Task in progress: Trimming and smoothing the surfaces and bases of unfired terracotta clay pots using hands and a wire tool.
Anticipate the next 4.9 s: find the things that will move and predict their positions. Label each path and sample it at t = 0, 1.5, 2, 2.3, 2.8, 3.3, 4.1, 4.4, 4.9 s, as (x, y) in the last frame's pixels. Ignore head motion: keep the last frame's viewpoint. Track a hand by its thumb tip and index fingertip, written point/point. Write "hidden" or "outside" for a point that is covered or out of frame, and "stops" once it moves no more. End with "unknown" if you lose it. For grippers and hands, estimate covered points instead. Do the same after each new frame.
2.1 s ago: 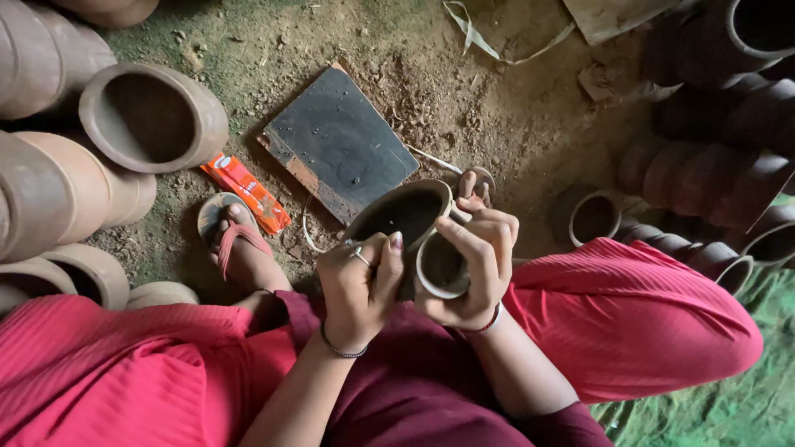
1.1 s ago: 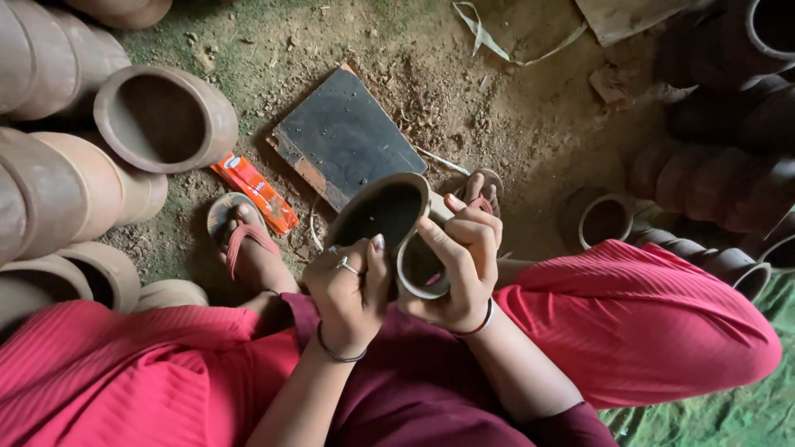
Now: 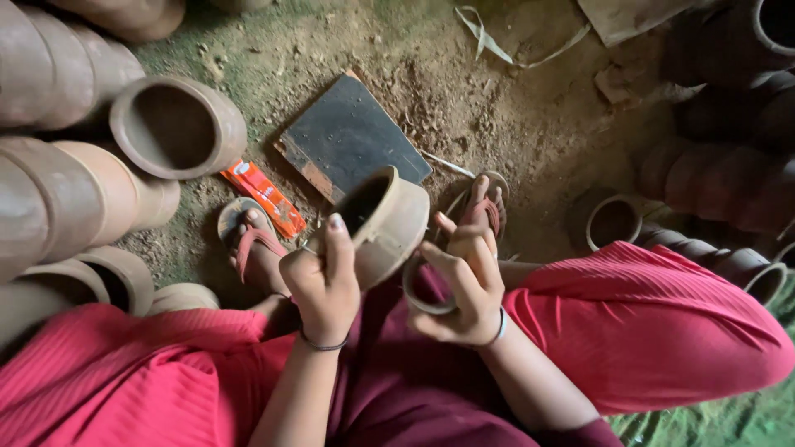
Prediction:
unfired clay pot: (379, 226) (382, 231) (423, 244) (430, 235) (405, 232) (400, 232) (391, 231) (378, 234) (392, 233)
ring-shaped scraping tool: (430, 284) (435, 282) (470, 256) (489, 242) (428, 272) (426, 270) (423, 289) (420, 284) (412, 283)
left hand: (343, 222)/(352, 249) (349, 230)/(356, 259) (386, 246)/(362, 284) (435, 249)/(421, 269) (384, 237)/(395, 259) (387, 236)/(393, 253) (328, 211)/(347, 233) (298, 200)/(322, 234) (321, 201)/(335, 250)
right hand: (401, 303)/(425, 245) (409, 295)/(428, 240) (485, 188)/(457, 174) (498, 241)/(491, 200) (408, 286)/(425, 229) (400, 281)/(427, 229) (393, 305)/(425, 248) (397, 286)/(421, 253) (383, 304)/(409, 253)

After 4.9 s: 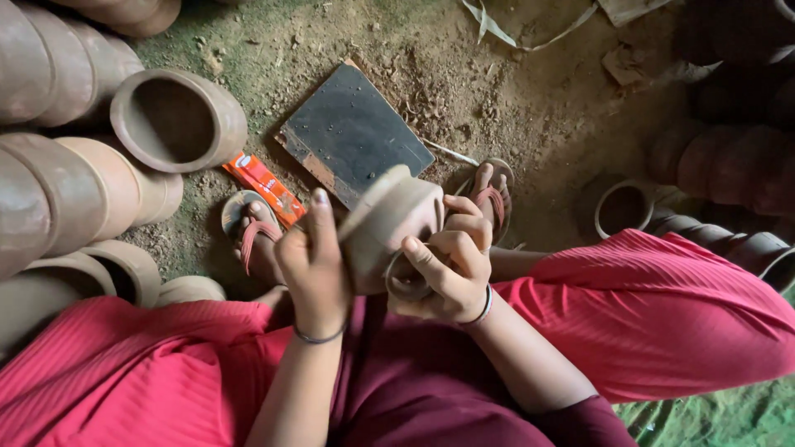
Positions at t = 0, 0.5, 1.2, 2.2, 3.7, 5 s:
unfired clay pot: (390, 228) (401, 237) (395, 256) (427, 292) (376, 229) (347, 213)
ring-shaped scraping tool: (410, 274) (530, 185) (470, 246) (505, 239) (471, 200) hidden
left hand: (320, 200)/(337, 248) (333, 259)/(372, 226) (358, 310)/(391, 246) (398, 357)/(426, 250) (307, 231)/(333, 207) (280, 224)/(296, 198)
right hand: (384, 297)/(403, 244) (564, 198)/(542, 164) (461, 282)/(444, 235) (490, 263)/(482, 208) (499, 219)/(480, 185) (431, 245)/(432, 232)

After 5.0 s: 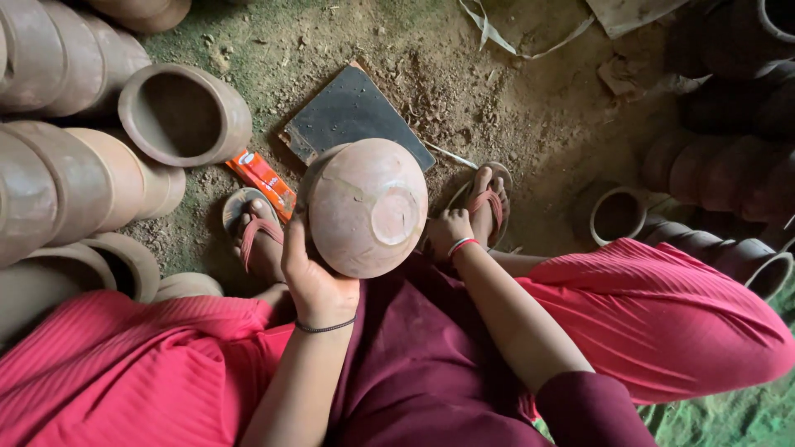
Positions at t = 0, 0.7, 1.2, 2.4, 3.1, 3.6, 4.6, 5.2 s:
unfired clay pot: (364, 207) (377, 213) (368, 205) (353, 203) (353, 188) (354, 188) (421, 240) (417, 241)
ring-shaped scraping tool: hidden (420, 233) (383, 281) (390, 251) (387, 285) (396, 261) (532, 240) (491, 283)
left hand: (297, 215)/(312, 189) (321, 219)/(344, 196) (301, 198)/(343, 199) (284, 207)/(313, 173) (280, 214)/(312, 174) (292, 212)/(321, 176) (420, 258)/(394, 278) (434, 266)/(396, 293)
right hand: (435, 244)/(436, 230) (449, 256)/(431, 198) (362, 305)/(395, 250) (371, 282)/(403, 217) (365, 308)/(393, 252) (381, 283)/(408, 233) (508, 282)/(536, 198) (471, 288)/(486, 271)

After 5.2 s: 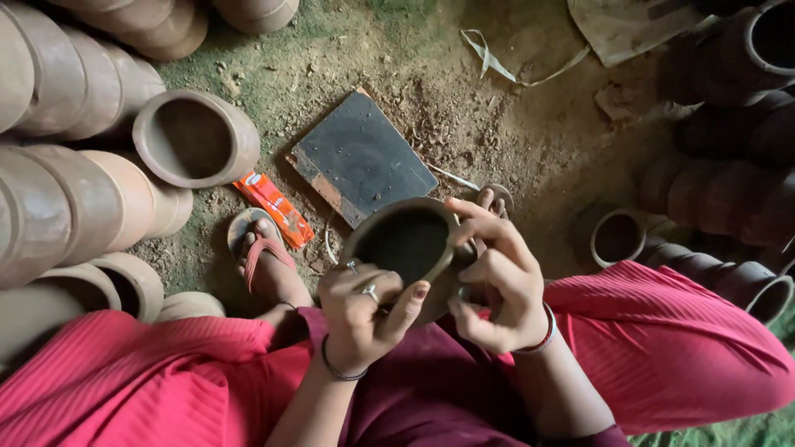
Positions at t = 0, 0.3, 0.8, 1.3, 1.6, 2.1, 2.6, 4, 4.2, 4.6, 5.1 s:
unfired clay pot: (407, 255) (405, 258) (415, 266) (403, 258) (408, 262) (437, 270) (423, 261) (426, 263) (400, 242) (389, 245) (433, 277)
ring-shaped scraping tool: (477, 296) (460, 295) (491, 272) (451, 298) (477, 260) (456, 207) (484, 233) (504, 202) (483, 269) (426, 287) (455, 263)
left hand: (423, 278)/(387, 305) (412, 274)/(401, 290) (397, 268)/(379, 308) (404, 270)/(398, 299) (400, 270)/(389, 303) (446, 319)/(412, 326) (413, 271)/(402, 305) (446, 312)/(446, 279) (412, 299)/(404, 246) (367, 302)/(398, 236) (450, 315)/(420, 329)
right hand: (458, 300)/(472, 283) (439, 293)/(452, 282) (479, 268)/(482, 262) (435, 295)/(442, 280) (485, 227)/(474, 217) (493, 208)/(448, 192) (490, 252)/(472, 223) (537, 208)/(494, 194) (483, 294)/(481, 231) (401, 290)/(431, 254) (437, 205)/(418, 210)

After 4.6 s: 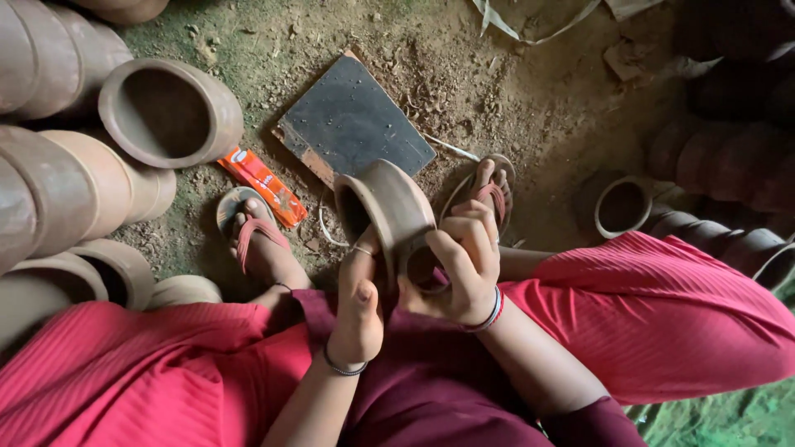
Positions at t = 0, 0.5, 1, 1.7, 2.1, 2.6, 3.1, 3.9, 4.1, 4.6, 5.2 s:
unfired clay pot: (386, 223) (435, 257) (422, 242) (413, 243) (409, 242) (432, 239) (407, 236) (207, 79) (209, 79) (195, 84) (176, 67)
ring-shaped scraping tool: (426, 267) (457, 241) (493, 212) (488, 261) (473, 235) (467, 178) (465, 225) (532, 178) (559, 173) hidden hidden
left hand: (363, 285)/(395, 214) (451, 296)/(421, 310) (422, 269)/(403, 298) (404, 290)/(391, 298) (420, 292)/(399, 303) (467, 292)/(450, 275) (433, 261)/(421, 278) (266, 110)/(250, 110) (270, 112)/(252, 111) (257, 125)/(239, 116) (347, 109)/(368, 139)
right hand: (399, 271)/(431, 232) (438, 179)/(417, 185) (492, 238)/(464, 200) (471, 288)/(463, 254) (464, 246)/(458, 229) (490, 180)/(458, 159) (449, 247)/(446, 215) (532, 153)/(541, 149) (571, 142)/(565, 139) (641, 124)/(641, 130) (588, 119)/(599, 120)

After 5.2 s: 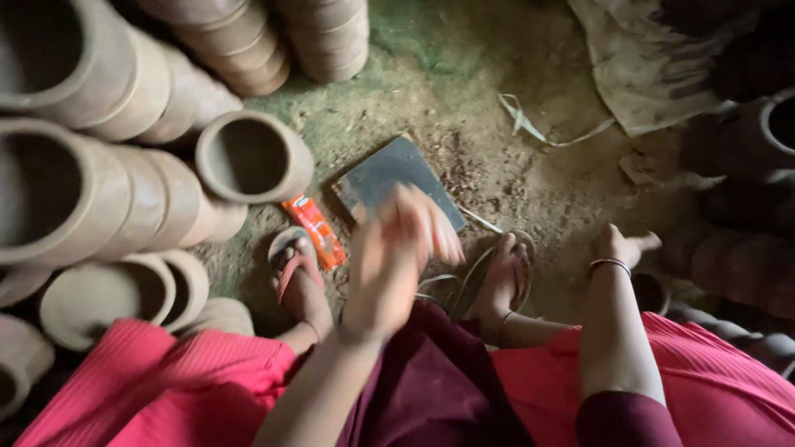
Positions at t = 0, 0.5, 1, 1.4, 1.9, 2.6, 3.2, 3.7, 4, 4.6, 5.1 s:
unfired clay pot: (643, 292) (642, 285) (647, 313) (660, 280) (533, 285) (444, 330) (503, 321) (408, 249) (409, 259) (416, 254) (408, 248)
dark rectangular board: (399, 194) (399, 194) (399, 194) (399, 194) (398, 216) (406, 209) (411, 220) (400, 229) (393, 230) stops
left hand: (410, 234)/(420, 253) (482, 227)/(477, 249) (510, 261)/(500, 283) (496, 228)/(483, 253) (363, 230)/(329, 203) (346, 194)/(336, 190) (365, 185)/(355, 187) (366, 210)/(361, 215) (373, 217)/(370, 226) (424, 273)/(421, 251) (425, 279)/(421, 261)
right hand: (585, 225)/(595, 226) (586, 299)/(601, 302) (598, 311)/(592, 302) (562, 261)/(572, 264) (518, 214)/(511, 221) (542, 212)/(535, 226) (518, 219)/(514, 227) (414, 267)/(413, 262) (412, 287)/(412, 268) (458, 242)/(468, 230) (450, 228)/(456, 200)

